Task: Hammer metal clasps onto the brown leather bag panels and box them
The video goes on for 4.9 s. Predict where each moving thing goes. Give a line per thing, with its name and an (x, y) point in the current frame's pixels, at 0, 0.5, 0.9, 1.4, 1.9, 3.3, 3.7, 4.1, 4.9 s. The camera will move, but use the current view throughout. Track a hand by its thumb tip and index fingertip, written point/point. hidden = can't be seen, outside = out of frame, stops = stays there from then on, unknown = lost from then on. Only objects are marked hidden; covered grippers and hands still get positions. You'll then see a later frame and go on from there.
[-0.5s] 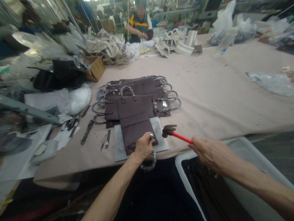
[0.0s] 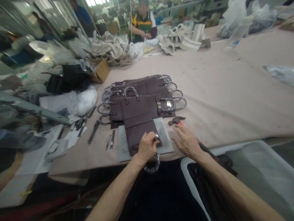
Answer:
red and black claw hammer: (197, 140) (191, 134) stops
wide two-prong metal punch: (157, 137) (112, 126) (98, 135) stops
flat dark steel punch: (113, 139) (113, 139) (113, 139) (113, 139) (113, 139) (113, 139) (113, 139) (113, 135) (121, 139)
left hand: (156, 141)/(158, 140) (118, 124)/(119, 128) (109, 140)/(109, 139) (137, 147)/(139, 147) (132, 151)/(137, 154) (119, 145)/(124, 140) (105, 142)/(108, 141) (114, 139)/(113, 140) (124, 141)/(122, 137)
right hand: (174, 138)/(172, 131) (158, 145)/(156, 135) (152, 128)/(151, 125) (150, 141)/(151, 143) (159, 142)/(156, 148) (153, 146)/(148, 141) stops

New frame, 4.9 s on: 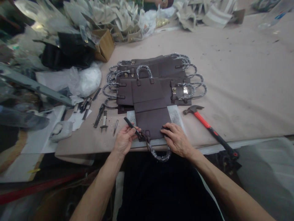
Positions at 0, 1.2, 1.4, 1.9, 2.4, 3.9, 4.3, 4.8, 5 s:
flat dark steel punch: (131, 126) (148, 126) (149, 127) (150, 129) (151, 126) (148, 123) (150, 126) (152, 128) (152, 128)
left hand: (135, 128)/(132, 124) (151, 131)/(150, 129) (151, 131)/(151, 129) (151, 132)/(152, 130) (152, 130)/(153, 128) (151, 127)/(146, 126) (151, 129)/(149, 128) (152, 131)/(153, 130) (153, 131)/(154, 130)

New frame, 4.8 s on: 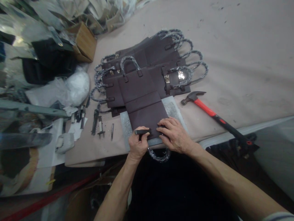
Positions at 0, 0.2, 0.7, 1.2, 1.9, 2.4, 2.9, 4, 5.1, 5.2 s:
red and black claw hammer: (214, 115) (214, 115) (212, 115) (210, 125) (190, 135) (198, 124) (213, 118) (213, 118) (212, 133) (207, 131)
flat dark steel punch: (142, 131) (143, 131) (146, 131) (147, 129) (148, 127) (147, 128) (146, 130) (145, 128) (150, 127) (151, 128)
left hand: (147, 132)/(148, 130) (147, 131)/(148, 130) (148, 132)/(149, 130) (149, 131)/(150, 130) (150, 131)/(151, 128) (149, 132)/(150, 130) (149, 132)/(150, 129) (148, 129)/(150, 127) (152, 130)/(154, 128) (152, 130)/(154, 128)
right hand: (160, 136)/(157, 131) (160, 136)/(157, 131) (199, 116)/(199, 109) (200, 126)/(202, 126) (184, 152)/(189, 153) (186, 130)/(195, 137) (180, 123)/(178, 114) (160, 133)/(157, 122) (198, 123)/(201, 124) (196, 121)/(197, 126)

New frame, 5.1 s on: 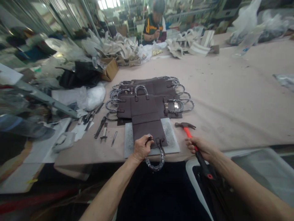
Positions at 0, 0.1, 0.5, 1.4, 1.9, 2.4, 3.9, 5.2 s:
red and black claw hammer: (196, 149) (192, 145) (181, 139) (195, 141) (195, 141) (195, 141) (195, 141) (177, 150)
flat dark steel punch: (150, 138) (150, 139) (150, 139) (151, 138) (115, 129) (119, 134) stops
thin round metal punch: (114, 138) (114, 138) (114, 138) (114, 138) (113, 136) (112, 134) (147, 139) (149, 141)
left hand: (151, 140)/(153, 139) (151, 140)/(153, 138) (151, 140)/(152, 139) (152, 141)/(153, 140) (119, 131)/(120, 132) (114, 136)/(111, 137) (147, 139)/(149, 139) (149, 140)/(152, 140)
right hand: (186, 139)/(188, 141) (184, 135)/(185, 140) (174, 140)/(179, 144) (169, 137)/(168, 130) (156, 145)/(154, 136) (155, 146)/(154, 136) (162, 142)/(161, 134) (171, 146)/(177, 150)

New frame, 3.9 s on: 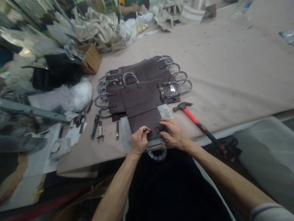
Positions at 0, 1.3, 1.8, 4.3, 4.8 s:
red and black claw hammer: (198, 124) (180, 138) (200, 119) hidden hidden
brown leather bag panel with handles: (142, 109) (139, 110) (139, 110) outside outside
thin round metal punch: (147, 130) (149, 132) (149, 130) outside (104, 179)
left hand: (146, 130)/(149, 130) (149, 131)/(152, 131) (149, 131)/(152, 130) outside unknown
right hand: (163, 131)/(160, 123) (172, 135)/(179, 138) (187, 117)/(188, 115) outside (104, 187)/(110, 181)

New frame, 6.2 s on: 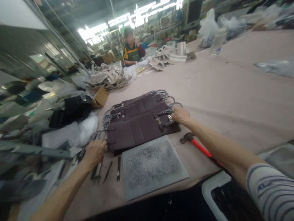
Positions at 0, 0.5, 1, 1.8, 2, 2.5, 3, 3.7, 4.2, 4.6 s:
brown leather bag panel with handles: (137, 131) (136, 140) (134, 144) (133, 143) (133, 143) (134, 142) (133, 144) (135, 143) stops
wide two-prong metal punch: (98, 171) (98, 171) (98, 171) (98, 171) (98, 171) (102, 166) (114, 171) (123, 176) (124, 174) (128, 172)
left hand: (101, 146)/(105, 146) (123, 133)/(122, 127) (144, 171)/(140, 160) (91, 172)/(92, 172) (94, 169)/(94, 170) (101, 174)/(98, 174) (121, 170)/(122, 168) (130, 176)/(129, 171) (133, 174)/(132, 172) (135, 174)/(134, 170)

